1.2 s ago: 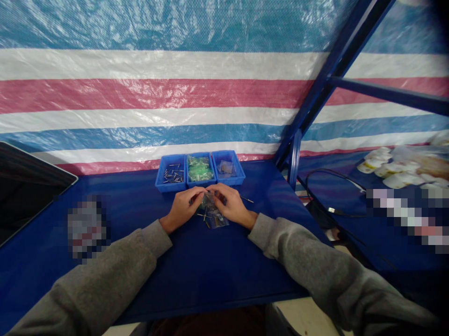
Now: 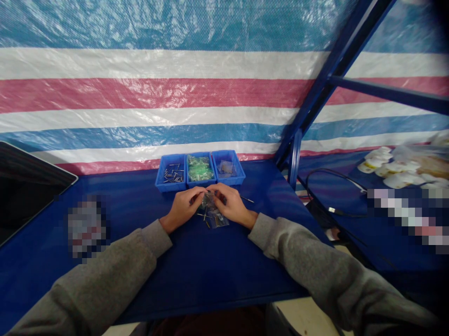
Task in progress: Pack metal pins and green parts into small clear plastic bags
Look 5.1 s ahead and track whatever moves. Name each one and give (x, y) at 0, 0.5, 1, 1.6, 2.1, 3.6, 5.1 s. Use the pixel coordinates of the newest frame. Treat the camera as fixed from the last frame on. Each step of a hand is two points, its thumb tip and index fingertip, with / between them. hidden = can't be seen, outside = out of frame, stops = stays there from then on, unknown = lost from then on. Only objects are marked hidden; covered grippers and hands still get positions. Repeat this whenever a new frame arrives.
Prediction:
left hand: (204, 196)/(208, 194) (205, 196)/(208, 194) (205, 198)/(209, 197) (206, 197)/(208, 193) (205, 197)/(206, 197) (199, 191)/(201, 186) (207, 200)/(210, 197)
right hand: (213, 197)/(207, 191) (214, 198)/(206, 190) (214, 198)/(207, 192) (214, 197)/(208, 193) (211, 197)/(209, 199) (215, 195)/(207, 194) (214, 194)/(210, 194)

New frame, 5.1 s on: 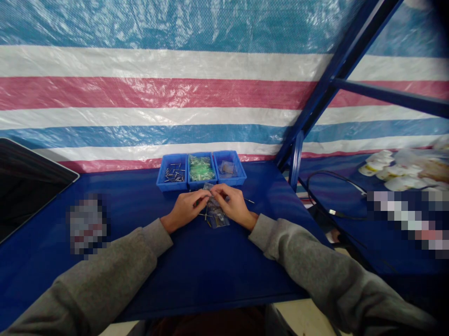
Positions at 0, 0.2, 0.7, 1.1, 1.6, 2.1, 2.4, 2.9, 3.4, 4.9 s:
left hand: (208, 200)/(211, 197) (208, 201)/(211, 198) (210, 203)/(212, 201) (210, 202)/(212, 201) (208, 198)/(210, 194) (205, 195)/(205, 194) (202, 193)/(203, 189) (200, 187)/(200, 181) (202, 191)/(205, 188) (206, 195)/(206, 194)
right hand: (215, 194)/(211, 194) (215, 195)/(210, 194) (215, 195)/(209, 195) (215, 195)/(209, 195) (215, 194)/(210, 192) (216, 192)/(212, 187) (220, 193)/(212, 184) (216, 193)/(209, 190) (214, 190)/(211, 190) (215, 189)/(212, 188)

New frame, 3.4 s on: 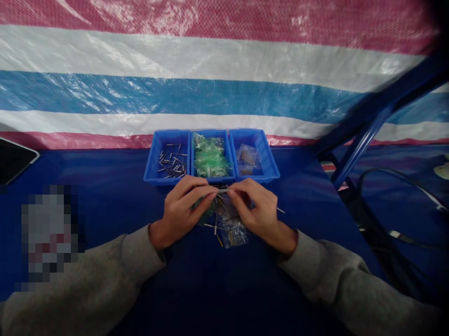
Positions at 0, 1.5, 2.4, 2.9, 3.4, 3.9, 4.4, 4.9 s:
small clear plastic bag: (222, 194) (224, 203) (225, 203) (225, 198) (254, 167) (251, 162) stops
metal pin: (280, 209) (280, 209) (280, 209) (280, 209) (274, 207) (268, 205) (245, 197) hidden
left hand: (214, 198)/(219, 193) (220, 205)/(219, 202) (221, 204)/(220, 198) (215, 204)/(219, 197) (215, 203)/(220, 196) (217, 206)/(224, 200) (212, 202)/(219, 196) (216, 213)/(218, 202)
right hand: (232, 196)/(227, 195) (234, 196)/(229, 194) (234, 203)/(227, 199) (240, 203)/(233, 200) (270, 176)/(263, 168) (269, 203)/(271, 201) (250, 185)/(248, 186) (238, 199)/(235, 202)

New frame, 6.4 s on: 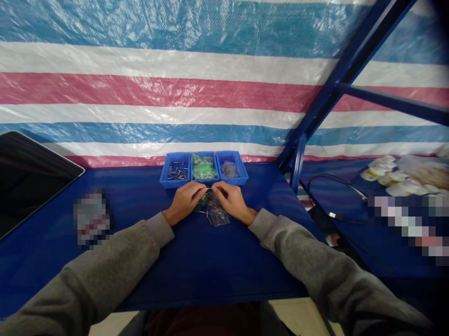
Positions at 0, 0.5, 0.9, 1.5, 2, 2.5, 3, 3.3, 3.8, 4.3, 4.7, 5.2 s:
right hand: (215, 190)/(212, 192) (216, 189)/(212, 192) (216, 189)/(212, 192) (215, 189)/(213, 194) (215, 190)/(213, 194) (215, 190)/(212, 193) (215, 190)/(215, 196) (215, 190)/(219, 201) (214, 192)/(212, 194) stops

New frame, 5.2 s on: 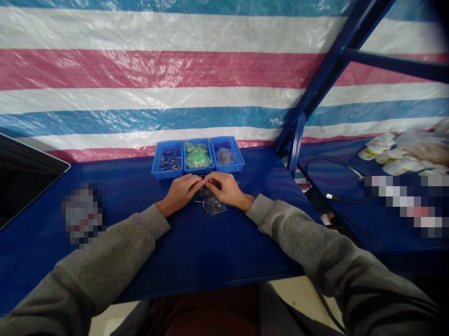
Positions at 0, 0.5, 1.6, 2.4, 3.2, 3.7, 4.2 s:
left hand: (204, 184)/(202, 186) (204, 184)/(201, 188) (205, 186)/(202, 187) (202, 180)/(199, 188) (196, 173)/(200, 179) (203, 182)/(202, 182) (199, 178)/(199, 184)
right hand: (207, 184)/(205, 184) (207, 180)/(211, 188) (208, 179)/(214, 190) (202, 188)/(211, 194) (202, 189)/(207, 192) (207, 177)/(212, 186) (209, 177)/(208, 182)

